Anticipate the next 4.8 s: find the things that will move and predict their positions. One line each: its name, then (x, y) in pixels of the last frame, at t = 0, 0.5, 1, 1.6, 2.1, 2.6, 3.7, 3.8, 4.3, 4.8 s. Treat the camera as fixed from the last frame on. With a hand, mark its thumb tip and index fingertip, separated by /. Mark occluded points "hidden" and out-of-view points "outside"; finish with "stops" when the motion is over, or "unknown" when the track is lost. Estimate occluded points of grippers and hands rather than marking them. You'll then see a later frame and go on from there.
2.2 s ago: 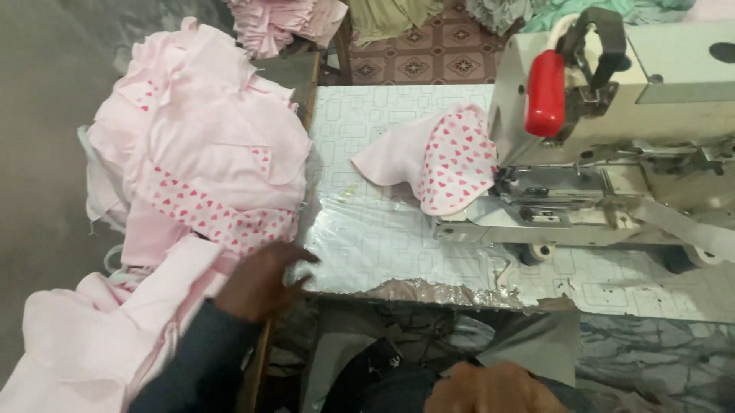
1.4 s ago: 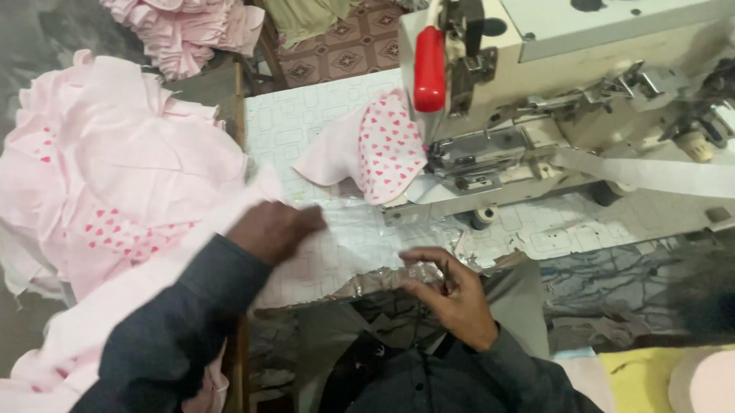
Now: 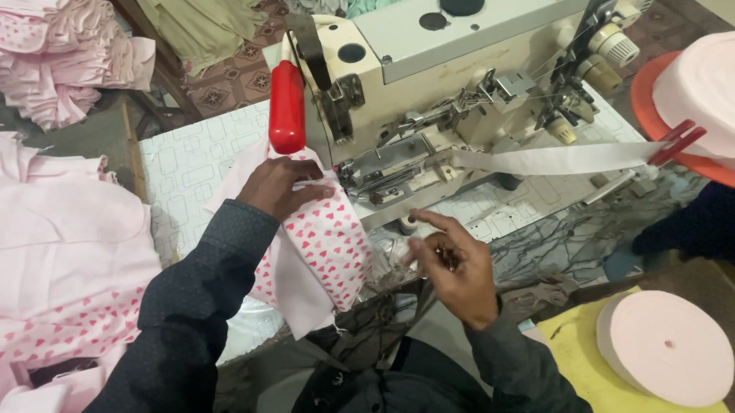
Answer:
pink garment with heart-print panels: (233, 186) (233, 186) (233, 186) (233, 186) (233, 186) (233, 186) (233, 186) (233, 186) (280, 160) (234, 194)
pink garment with heart-print panels: (308, 252) (315, 246) (319, 244) (308, 228) (295, 215) (309, 216) (311, 220) (309, 221) (327, 242) (332, 244)
red-handled thread snips: (446, 257) (389, 226) (408, 223) (399, 223) (394, 223) (407, 229) (369, 270) (381, 267) (411, 220) (408, 230)
left hand: (331, 189)/(318, 182) (318, 180)/(311, 171) (342, 205)/(338, 188) (330, 203)/(325, 187) (320, 350)/(383, 327) (320, 213)/(325, 202) (352, 261)/(363, 194) (354, 266)/(364, 192) (272, 169)/(297, 138) (267, 267)/(254, 264)
right hand: (405, 247)/(412, 213) (356, 233)/(360, 233) (376, 225)/(378, 226) (367, 225)/(371, 224) (363, 226)/(363, 227) (371, 232)/(371, 227) (345, 259)/(348, 268) (354, 256)/(357, 261) (378, 216)/(390, 213) (387, 246)/(397, 228)

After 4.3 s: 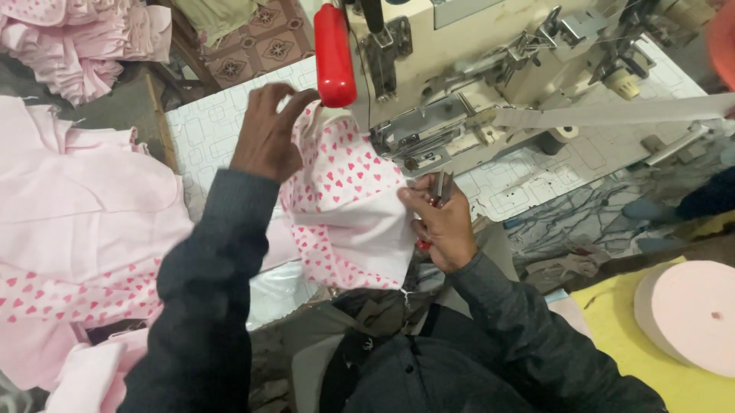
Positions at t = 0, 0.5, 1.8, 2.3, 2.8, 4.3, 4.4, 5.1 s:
pink garment with heart-print panels: (301, 132) (256, 170) (208, 221) (205, 223) (192, 227) (195, 335) (192, 338) outside
pink garment with heart-print panels: (350, 218) (356, 220) (357, 203) stops
red-handled thread snips: (440, 195) (436, 205) (302, 254) (295, 257) (285, 238) (212, 205) (219, 202) outside
left hand: (291, 143)/(317, 108) (291, 245)/(278, 242) (279, 262)/(275, 251) (285, 264)/(281, 254) (251, 276)/(244, 266) (191, 314)/(100, 301) (186, 315)/(91, 309) outside
right hand: (404, 191)/(417, 187) (414, 222)/(424, 203) (307, 266)/(305, 244) (298, 270)/(299, 250) (295, 249)/(296, 231) (213, 253)/(207, 212) (214, 247)/(213, 209) (42, 259)/(27, 259)

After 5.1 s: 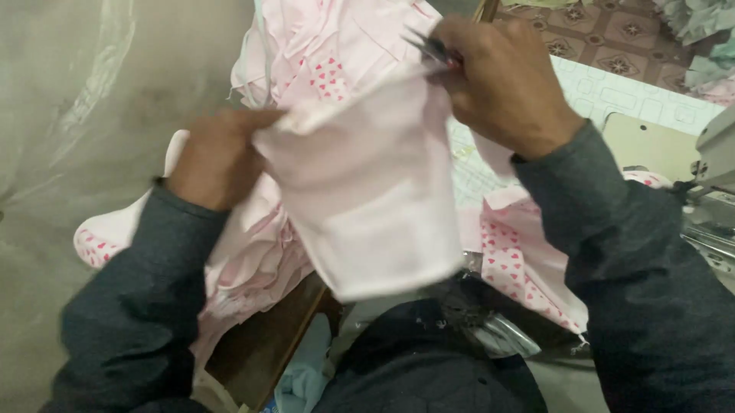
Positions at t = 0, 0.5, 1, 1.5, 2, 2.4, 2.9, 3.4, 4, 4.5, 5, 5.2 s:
pink garment with heart-print panels: (367, 184) (145, 193) (175, 229) (301, 179) stops
pink garment with heart-print panels: (531, 252) (531, 252) (531, 252) (531, 252) (608, 244) (677, 244) (646, 245) (677, 221) (580, 208) (562, 208) (553, 203) (553, 206)
red-handled thread snips: (431, 48) (257, 215) (281, 224) (413, 245) (556, 269) (679, 289) (686, 353) (669, 331) (611, 246) (570, 235) (621, 260) (641, 270)
left hand: (268, 141)/(293, 112) (160, 322)/(201, 248) (265, 326)/(282, 299) (406, 285)/(426, 286) (505, 255)/(523, 253) (467, 287)/(494, 288) (563, 182)/(564, 156) (564, 253)/(578, 262) (553, 243)/(545, 239) (545, 247)/(543, 248) stops
right hand: (445, 80)/(446, 73) (265, 195)/(257, 200) (305, 216)/(272, 208) (466, 294)/(448, 313) (684, 331)/(672, 326) (638, 266)/(641, 268) (664, 337)/(681, 337) (632, 310)/(662, 292) (623, 253)/(615, 236) (595, 247)/(576, 235) (579, 241)/(569, 237) (577, 245)/(567, 240)

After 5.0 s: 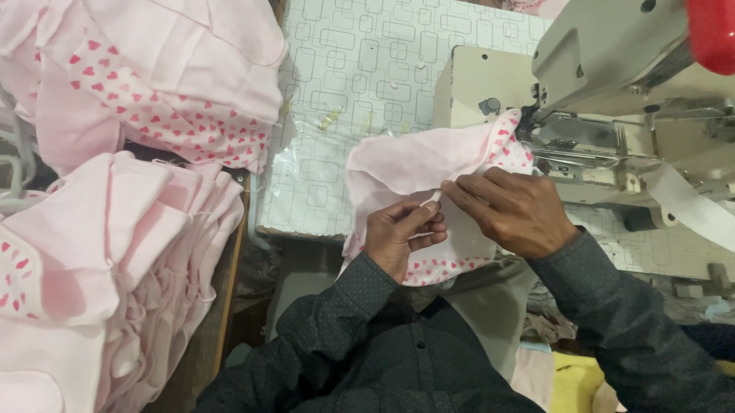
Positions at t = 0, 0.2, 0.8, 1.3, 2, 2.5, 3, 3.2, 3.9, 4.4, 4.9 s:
pink garment with heart-print panels: (431, 184) (431, 185) (455, 207) (449, 195) (474, 212) (471, 186) (479, 186) (480, 182) (483, 165) (485, 160) (475, 156)
red-handled thread snips: (500, 200) (518, 202) (566, 210) (532, 206) (536, 231) (534, 230) (541, 227) (542, 227) (549, 224) (558, 218) (727, 219)
long pale binding tape strip: (693, 209) (693, 209) (693, 209) (693, 209) (693, 209) (693, 209) (693, 209) (693, 209) (693, 209) (693, 209) outside
small white binding scrap: (433, 198) (432, 203) (430, 332) stops
left hand: (437, 208)/(436, 206) (437, 210)/(435, 208) (450, 231)/(455, 204) (358, 247)/(386, 243) (339, 282)/(362, 280) (318, 256)/(358, 266) (347, 242)/(371, 247) (357, 232)/(377, 232) (366, 211)/(380, 212) (374, 194)/(388, 196) (365, 196)/(379, 198)
right hand: (463, 195)/(453, 193) (462, 200)/(452, 197) (546, 193)/(528, 197) (486, 199)/(499, 192) (497, 231)/(507, 225) (494, 231)/(503, 228) (499, 229)/(509, 232) (502, 227)/(506, 220) (515, 221)/(516, 220) (524, 205)/(518, 204) (721, 215)/outside

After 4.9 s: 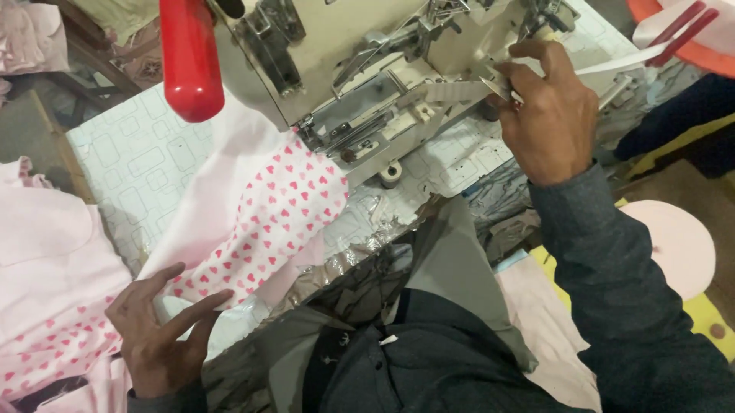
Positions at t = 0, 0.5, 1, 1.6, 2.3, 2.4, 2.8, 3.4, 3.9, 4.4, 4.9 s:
pink garment with heart-print panels: (253, 212) (253, 218) (257, 210) (252, 207) (255, 213) (261, 218) (261, 226) (258, 230) (288, 256) (286, 256) (279, 254)
red-handled thread snips: (501, 89) (505, 72) (428, 142) (347, 216) (366, 197) (376, 187) (382, 179) (363, 167) (372, 197) (380, 222) (337, 225)
long pale binding tape strip: (603, 67) (618, 64) (525, 79) stops
left hand: (218, 298)/(224, 295) (221, 304)/(225, 298) (211, 303)/(221, 299) (185, 296)/(205, 294) (280, 324)/(305, 303) (325, 314)/(340, 295) (351, 241)/(356, 234) (331, 275)/(309, 285) (344, 357)/(326, 365) (358, 335)/(353, 337) (295, 192)/(308, 172)
right hand: (497, 89)/(507, 70) (507, 69)/(499, 52) (389, 246)/(380, 252) (317, 197)/(328, 216) (329, 199)/(330, 203) (337, 193)/(338, 193) (332, 193)/(362, 189) (324, 166)/(355, 171) (344, 248)/(337, 249) (348, 230)/(337, 228) (303, 238)/(306, 243)

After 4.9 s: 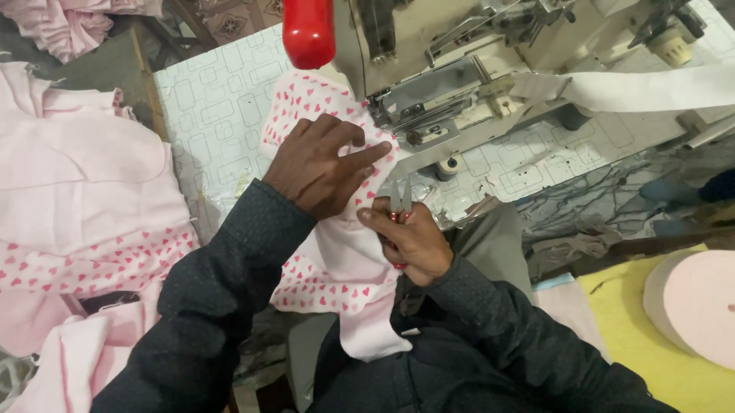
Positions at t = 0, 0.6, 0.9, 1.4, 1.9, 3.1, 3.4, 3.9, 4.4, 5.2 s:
pink garment with heart-print panels: (339, 224) (367, 207) (363, 201) (344, 181) (342, 179) (317, 149) (336, 150) (342, 152) (341, 147) (305, 110)
red-handled thread snips: (400, 206) (456, 162) (455, 176) (437, 168) hidden (449, 174) (414, 196) (431, 195) (451, 162) (396, 224)
left hand: (367, 166)/(383, 148) (362, 166)/(361, 140) (362, 166)/(356, 143) (327, 113)/(311, 75) (348, 230)/(343, 199) (264, 156)/(235, 149) (360, 171)/(371, 143) (385, 193)/(396, 140) (380, 187)/(374, 143) (337, 118)/(324, 83)
right hand: (364, 212)/(365, 219) (416, 178)/(419, 173) (420, 191)/(424, 181) (402, 171)/(401, 169) (392, 190)/(415, 183) (402, 170)/(406, 166) (373, 200)/(385, 208) (389, 195)/(396, 202) (407, 166)/(410, 169) (363, 222)/(359, 237)

